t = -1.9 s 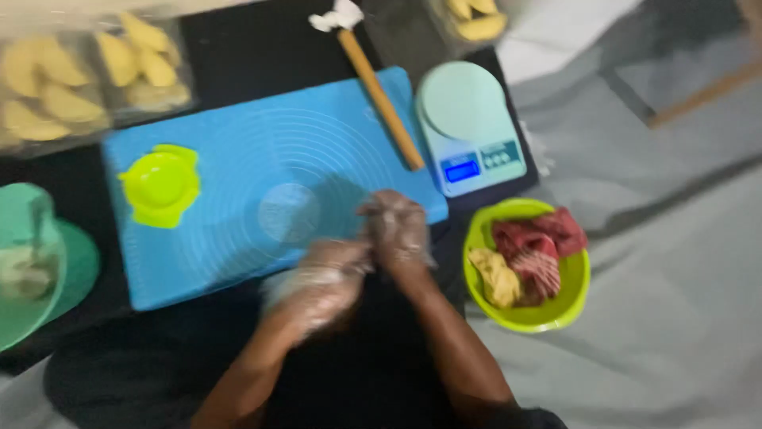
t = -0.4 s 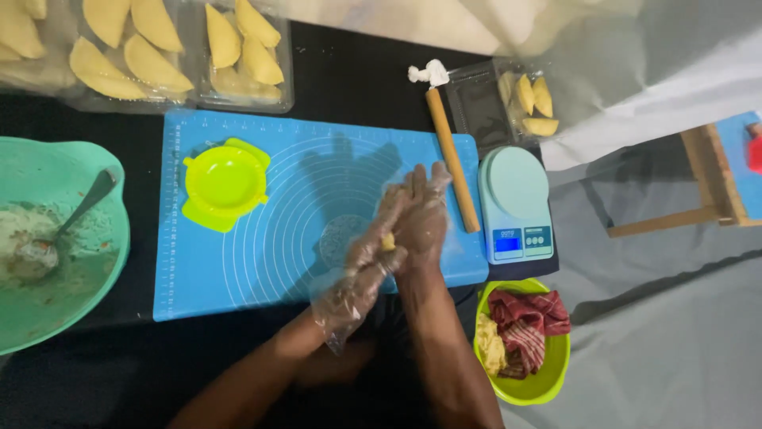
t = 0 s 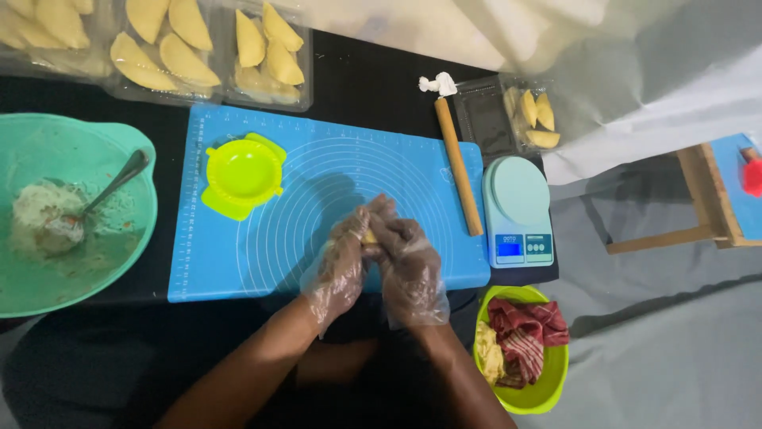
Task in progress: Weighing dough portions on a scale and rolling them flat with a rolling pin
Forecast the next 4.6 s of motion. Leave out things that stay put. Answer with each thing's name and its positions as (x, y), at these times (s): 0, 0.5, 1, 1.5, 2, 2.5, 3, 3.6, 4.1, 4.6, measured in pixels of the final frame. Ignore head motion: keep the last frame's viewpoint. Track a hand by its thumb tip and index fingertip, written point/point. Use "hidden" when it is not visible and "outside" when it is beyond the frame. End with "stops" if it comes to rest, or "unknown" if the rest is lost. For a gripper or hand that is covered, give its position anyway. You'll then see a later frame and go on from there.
small piece of yellow dough: (369, 237) (372, 223) (375, 207) (383, 210) (378, 215) (373, 202) (360, 206) (370, 205) (367, 212) (363, 206)
left hand: (370, 203)/(390, 195) (409, 231)/(410, 224) (394, 210)/(389, 214) (383, 216)/(385, 214) (375, 229)/(381, 219) (376, 208)/(363, 191) (350, 195)/(350, 197) (370, 202)/(366, 200) (369, 201)/(359, 208) (364, 204)/(360, 198)
right hand: (363, 249)/(366, 224) (391, 214)/(372, 196) (396, 198)/(401, 152) (371, 210)/(381, 214) (382, 198)/(383, 207) (369, 208)/(378, 198) (350, 217)/(355, 194) (367, 206)/(365, 186) (354, 216)/(359, 212) (352, 226)/(360, 193)

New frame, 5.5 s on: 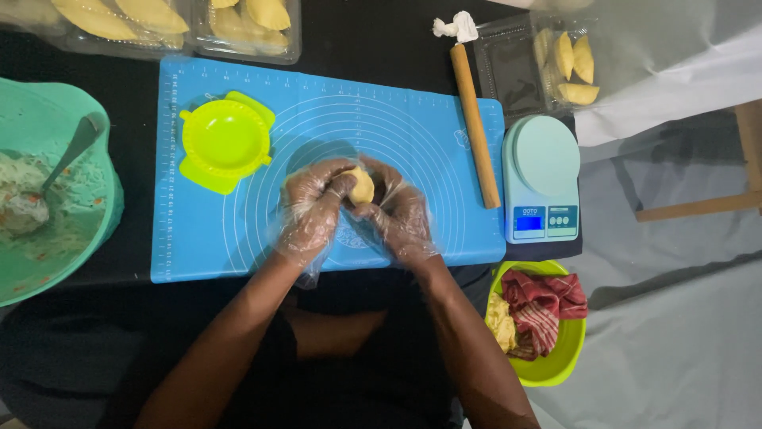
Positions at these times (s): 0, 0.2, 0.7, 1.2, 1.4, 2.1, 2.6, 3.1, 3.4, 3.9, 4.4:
small piece of yellow dough: (360, 186) (363, 189) (366, 185) (365, 191) (365, 200) (372, 190) (370, 184) (361, 190) (372, 187) (375, 180) (369, 193)
left hand: (355, 173)/(355, 162) (354, 168)/(358, 169) (378, 193)/(368, 154) (351, 174)/(356, 183) (361, 188)/(368, 188) (365, 181)/(360, 196) (363, 182)/(363, 185) (389, 196)/(368, 171) (355, 181)/(361, 185) (379, 188)/(371, 172) (359, 183)/(362, 189)
right hand: (342, 207)/(350, 176) (344, 208)/(357, 180) (377, 175)/(376, 192) (346, 197)/(356, 189) (380, 179)/(376, 190) (356, 195)/(365, 192) (363, 196)/(367, 159) (375, 176)/(374, 190) (360, 193)/(358, 174) (371, 174)/(371, 183) (359, 187)/(364, 181)

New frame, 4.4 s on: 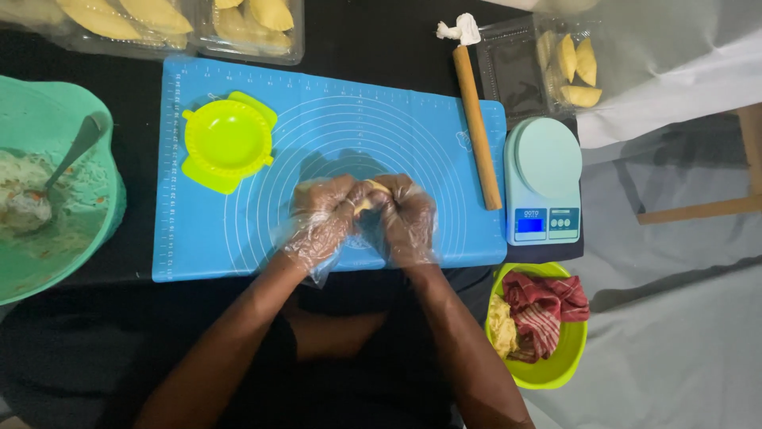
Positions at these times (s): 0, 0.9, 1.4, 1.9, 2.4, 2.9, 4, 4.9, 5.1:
left hand: (361, 184)/(363, 191) (359, 180)/(362, 188) (379, 189)/(372, 171) (368, 182)/(367, 189) (366, 170)/(361, 193) (384, 192)/(375, 173) (346, 183)/(346, 191) (385, 193)/(370, 177) (371, 189)/(368, 185)
right hand: (360, 188)/(366, 182) (345, 197)/(353, 184) (375, 176)/(364, 189) (358, 186)/(361, 194) (350, 200)/(352, 164) (378, 174)/(376, 181) (345, 201)/(360, 183) (381, 179)/(379, 189) (383, 183)/(378, 180)

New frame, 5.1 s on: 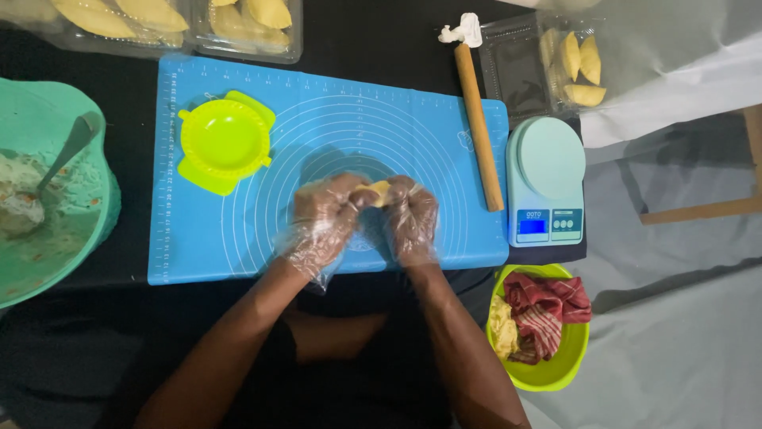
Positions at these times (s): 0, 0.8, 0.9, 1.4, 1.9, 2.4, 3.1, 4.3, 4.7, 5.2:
small piece of yellow dough: (375, 192) (377, 184) (372, 184) (362, 175) (371, 184) (374, 180) (368, 177) (379, 187) (368, 187) (372, 190)
left hand: (371, 190)/(369, 186) (361, 178)/(363, 169) (359, 175)/(361, 173) (362, 175)/(356, 162) (377, 185)/(374, 176) (370, 177)/(367, 169) (363, 168)/(360, 163) (365, 184)/(369, 183) (369, 178)/(365, 180) (360, 172)/(364, 178)
right hand: (383, 184)/(379, 181) (384, 177)/(389, 169) (374, 184)/(382, 178) (358, 197)/(373, 193) (360, 190)/(371, 190) (357, 187)/(367, 177) (348, 183)/(362, 176) (398, 168)/(387, 171) (363, 183)/(370, 191) (385, 178)/(372, 188)

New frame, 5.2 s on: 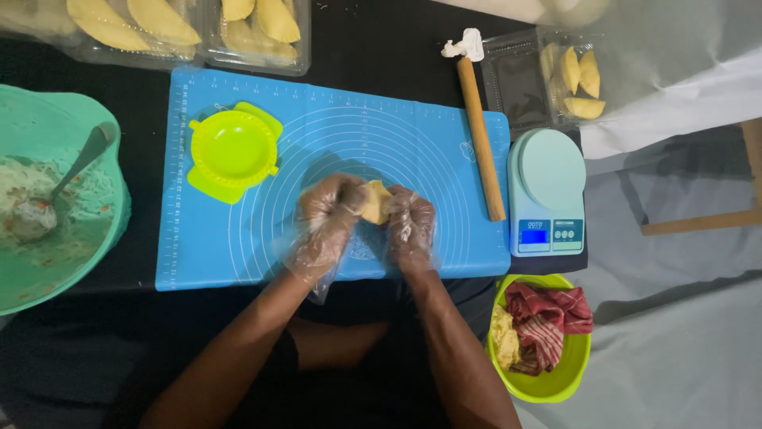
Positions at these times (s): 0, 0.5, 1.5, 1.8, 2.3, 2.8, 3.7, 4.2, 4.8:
small piece of yellow dough: (375, 201) (370, 195) (391, 244) (399, 263) (386, 236) (378, 191) stops
wooden rolling pin: (481, 139) (481, 139) (481, 139) (481, 139) (481, 139) (477, 136) (410, 224) (414, 219) (421, 211)
left hand: (364, 183)/(368, 190) (364, 185)/(365, 190) (391, 236)/(395, 240) (410, 262)/(400, 247) (380, 217)/(383, 220) (363, 185)/(357, 176) (398, 165)/(405, 115) (411, 151)/(414, 96) (421, 138)/(424, 86)
right hand: (389, 190)/(375, 199) (413, 194)/(401, 171) (404, 222)/(401, 220) (409, 236)/(405, 227) (409, 221)/(399, 222) (468, 150)/(485, 145) (398, 245)/(410, 211) (399, 222)/(404, 190) (413, 191)/(425, 145)

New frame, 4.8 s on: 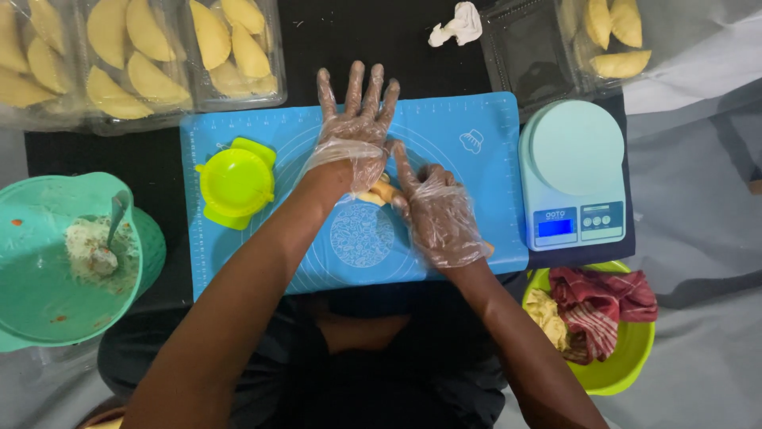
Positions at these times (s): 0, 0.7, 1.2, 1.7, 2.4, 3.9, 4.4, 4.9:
wooden rolling pin: (417, 209) (426, 199) (421, 216) (414, 193) (429, 171) (385, 239) (373, 256) (418, 318)
left hand: (400, 138)/(397, 83) (412, 122)/(406, 60) (392, 178)/(361, 101) (374, 198)/(335, 138) (372, 166)/(350, 106) (387, 177)/(381, 102) (385, 177)/(380, 102) (379, 205)/(354, 197)
right hand: (393, 196)/(398, 148) (423, 165)/(425, 115) (417, 186)/(416, 139) (416, 171)/(403, 109) (418, 178)/(437, 155) (378, 236)/(371, 222) (377, 266)/(363, 240) (429, 326)/(421, 298)

